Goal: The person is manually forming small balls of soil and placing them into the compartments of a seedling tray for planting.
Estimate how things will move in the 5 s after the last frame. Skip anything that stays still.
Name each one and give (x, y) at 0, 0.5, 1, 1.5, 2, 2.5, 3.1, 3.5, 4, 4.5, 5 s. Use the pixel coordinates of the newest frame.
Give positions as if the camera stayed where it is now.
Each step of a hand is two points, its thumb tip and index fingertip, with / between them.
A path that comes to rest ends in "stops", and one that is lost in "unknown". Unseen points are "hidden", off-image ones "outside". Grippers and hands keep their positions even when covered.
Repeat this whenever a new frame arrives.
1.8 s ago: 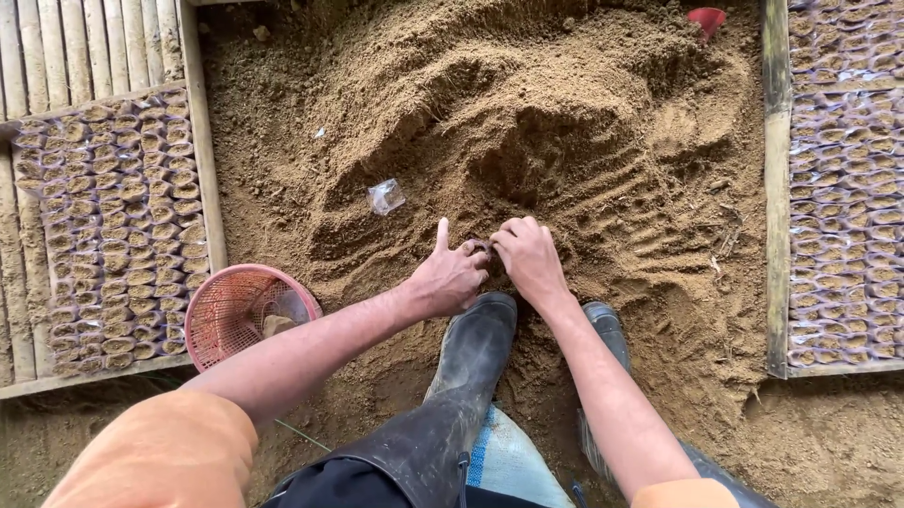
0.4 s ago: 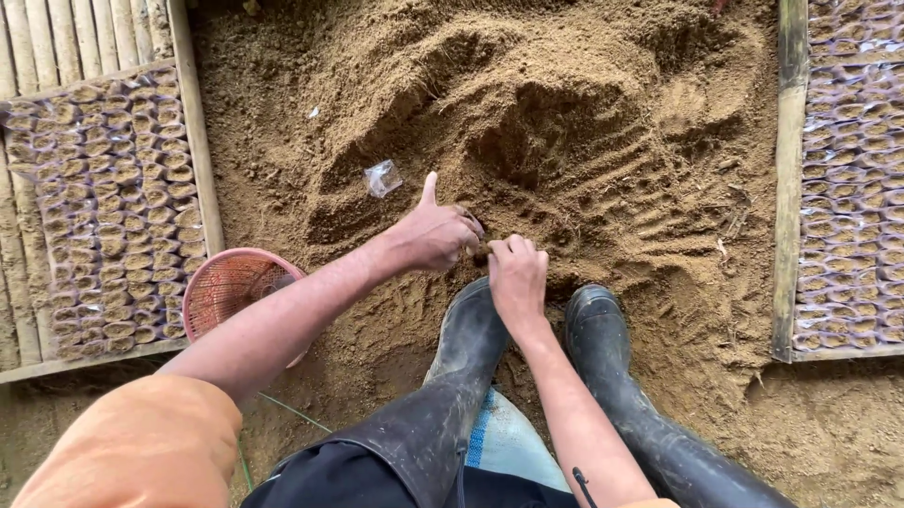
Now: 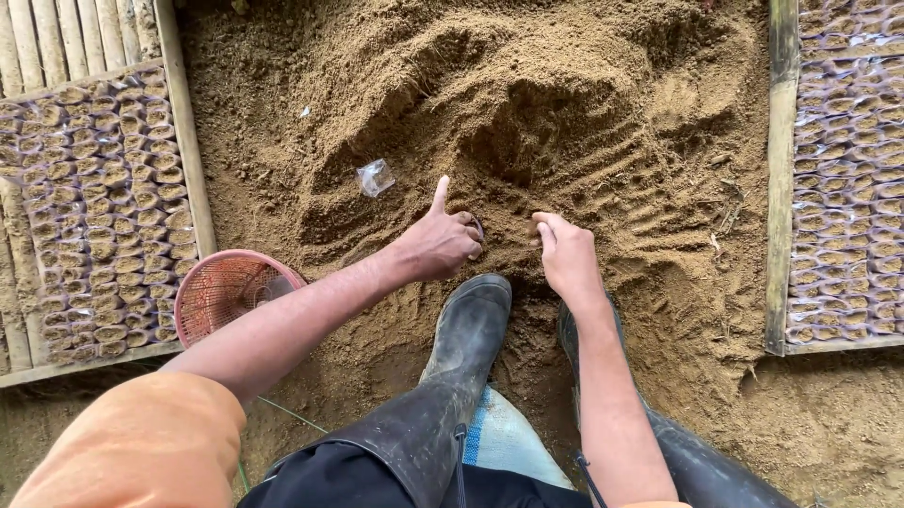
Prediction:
left hand: (456, 242)/(468, 252) (461, 248)/(471, 251) (463, 250)/(474, 251) (464, 251)/(471, 252) (462, 249)/(466, 251) (464, 254)/(472, 251) (467, 248)/(473, 244) (466, 254)/(472, 253) (468, 257)/(470, 256) (467, 256)/(472, 256) (459, 249)/(458, 244)
right hand: (541, 228)/(530, 220) (519, 243)/(508, 205) (492, 238)/(487, 213) (511, 241)/(499, 199) (492, 242)/(481, 205) (498, 261)/(493, 217) (507, 223)/(490, 208) (540, 232)/(532, 216) (539, 249)/(537, 222) (508, 237)/(499, 226) (508, 246)/(475, 203)

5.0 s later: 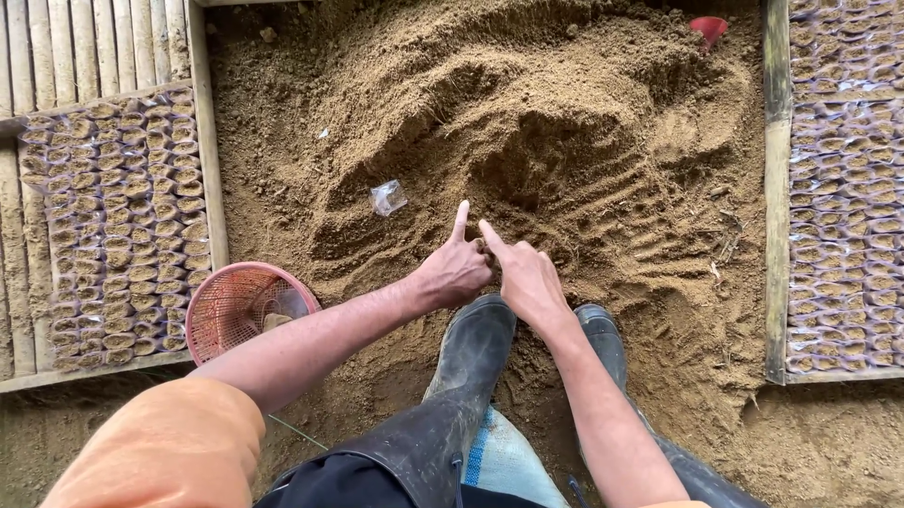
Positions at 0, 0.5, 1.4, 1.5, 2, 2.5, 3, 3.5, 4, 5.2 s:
small clear plastic seedling bag with soil: (483, 251) (483, 249) (483, 247) (483, 247) (486, 249) (484, 248) (482, 250) (485, 252) (516, 241) (513, 241)
left hand: (468, 270)/(467, 265) (478, 283)/(482, 272) (470, 272)/(479, 272) (468, 270)/(478, 271) (470, 268)/(472, 270) (473, 272)/(479, 272) (478, 275)/(475, 270) (482, 233)/(486, 239) (486, 195)/(483, 209) (491, 213)/(528, 222)
right hand: (516, 268)/(485, 226) (513, 271)/(506, 255) (512, 252)/(497, 236) (517, 250)/(493, 242) (514, 260)/(490, 252) (508, 252)/(500, 235) (495, 268)/(486, 252) (505, 255)/(498, 251) (534, 255)/(523, 243) (537, 259)/(507, 241)

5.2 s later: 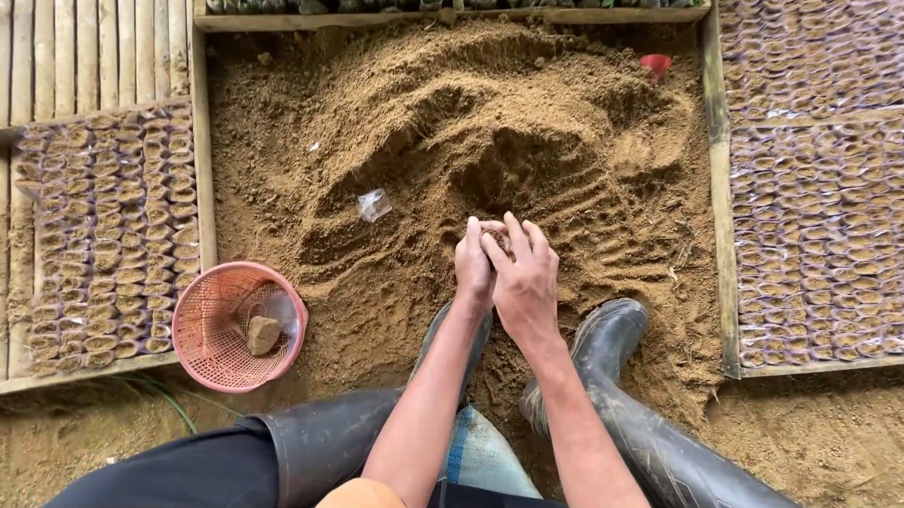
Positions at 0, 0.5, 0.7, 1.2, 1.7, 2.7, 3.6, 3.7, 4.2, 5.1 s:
small clear plastic seedling bag with soil: (493, 243) (490, 239) (486, 234) (491, 239) (495, 243) (477, 238) (487, 237) (486, 237) (480, 239) (468, 233)
left hand: (473, 218)/(506, 227) (470, 217)/(500, 228) (467, 208)/(501, 219) (476, 212)/(510, 232) (476, 216)/(510, 231) (458, 216)/(490, 238) (473, 211)/(499, 227) (475, 211)/(499, 226) (466, 214)/(493, 231) (450, 208)/(475, 225)
right hand: (514, 257)/(487, 241) (511, 257)/(486, 241) (516, 244)/(488, 231) (523, 261)/(490, 241) (540, 267)/(513, 233) (514, 256)/(479, 239) (492, 245)/(495, 247) (498, 243)/(494, 245) (507, 253)/(481, 234) (509, 253)/(477, 222)

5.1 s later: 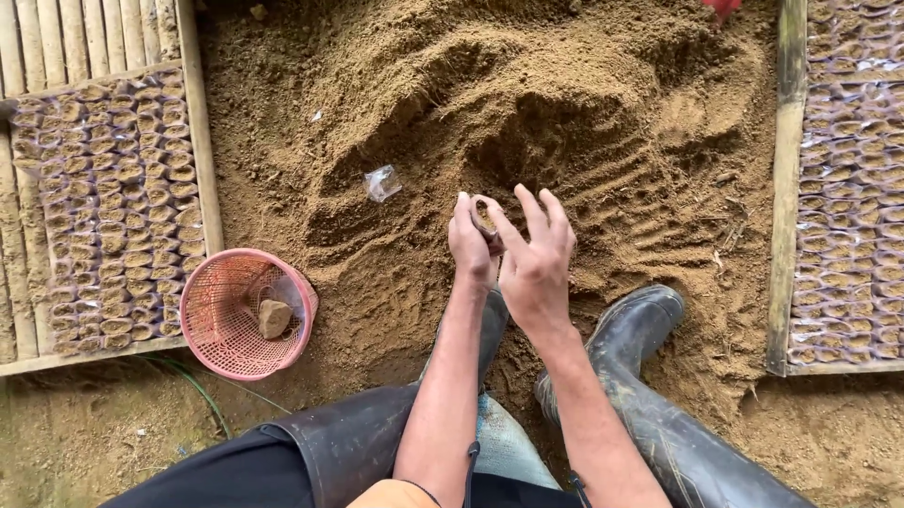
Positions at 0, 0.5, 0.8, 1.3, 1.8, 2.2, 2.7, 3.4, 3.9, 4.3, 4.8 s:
small clear plastic seedling bag with soil: (483, 219) (489, 221) (486, 222) (482, 223) (475, 222) (474, 216) (472, 219) (438, 215) (449, 215) (474, 219) (477, 217)
left hand: (464, 190)/(492, 210) (465, 193)/(500, 218) (465, 193)/(501, 217) (460, 193)/(494, 227) (453, 192)/(494, 215) (455, 190)/(496, 213) (451, 191)/(489, 213) (419, 194)/(447, 197) (436, 196)/(458, 202) (461, 196)/(481, 205) (463, 195)/(493, 203)
right hand: (528, 245)/(493, 210) (517, 245)/(486, 217) (520, 247)/(482, 218) (524, 251)/(480, 222) (517, 247)/(481, 216) (508, 249)/(476, 210) (509, 252)/(474, 218) (507, 233)/(497, 217) (535, 225)/(533, 206) (493, 227)/(512, 169) (497, 242)/(475, 208)

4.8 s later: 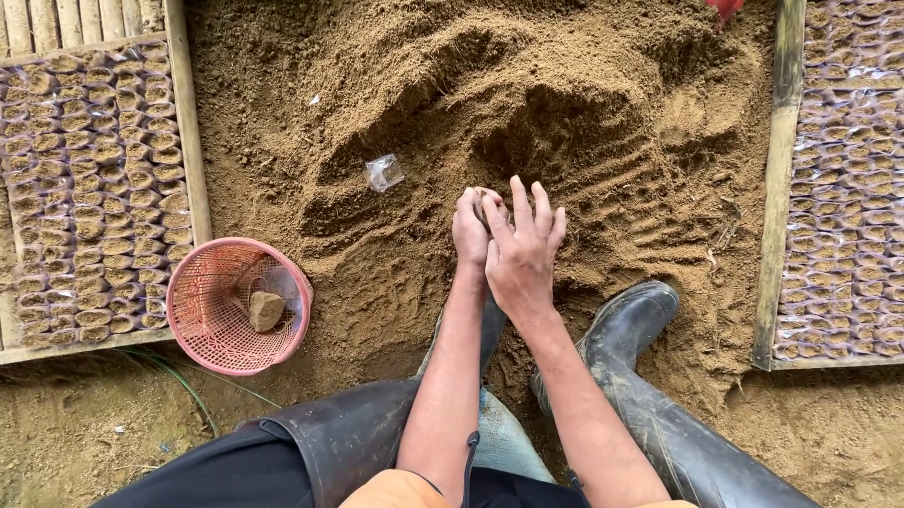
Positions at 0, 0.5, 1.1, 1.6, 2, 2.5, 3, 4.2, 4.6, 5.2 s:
small clear plastic seedling bag with soil: (482, 212) (488, 208) (488, 204) (488, 206) (499, 198) (502, 205) stops
left hand: (468, 189)/(497, 198) (468, 185)/(501, 205) (473, 183)/(508, 199) (473, 181)/(506, 201) (481, 168)/(517, 183) (489, 176)/(520, 190) (486, 178)/(522, 203) (491, 179)/(512, 199) (491, 180)/(522, 202) (489, 178)/(528, 211)
right hand: (504, 238)/(484, 203) (510, 234)/(485, 203) (519, 236)/(493, 202) (514, 235)/(488, 202) (551, 235)/(527, 197) (529, 229)/(505, 199) (535, 232)/(506, 201) (539, 232)/(513, 197) (529, 235)/(504, 201) (537, 240)/(507, 204)

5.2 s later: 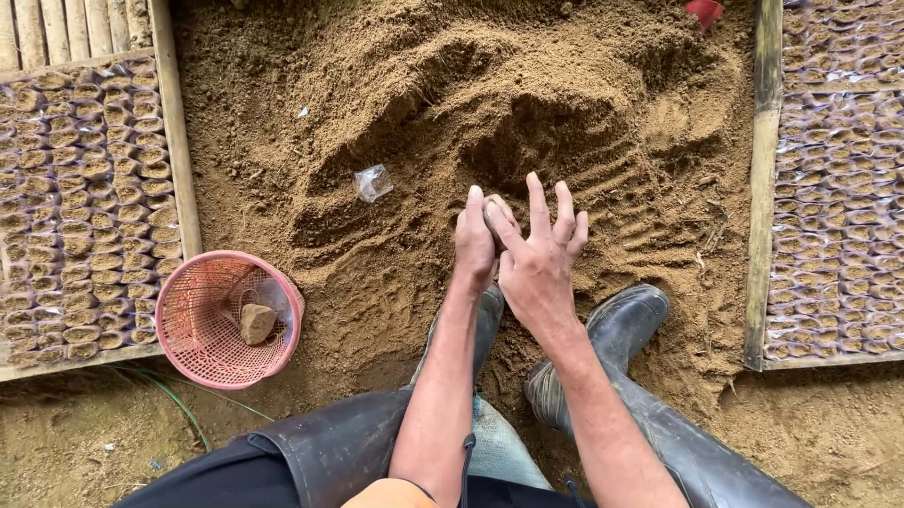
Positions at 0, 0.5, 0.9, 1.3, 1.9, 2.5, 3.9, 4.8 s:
left hand: (474, 187)/(514, 220) (466, 194)/(500, 228) (458, 184)/(501, 216) (466, 186)/(507, 215) (460, 186)/(502, 219) (460, 184)/(496, 211) (463, 189)/(494, 210) (469, 187)/(502, 200)
right hand: (523, 248)/(493, 213) (514, 248)/(486, 221) (546, 243)/(511, 204) (520, 246)/(489, 216) (519, 251)/(486, 211) (519, 235)/(488, 206) (520, 236)/(493, 196) (533, 248)/(502, 216)

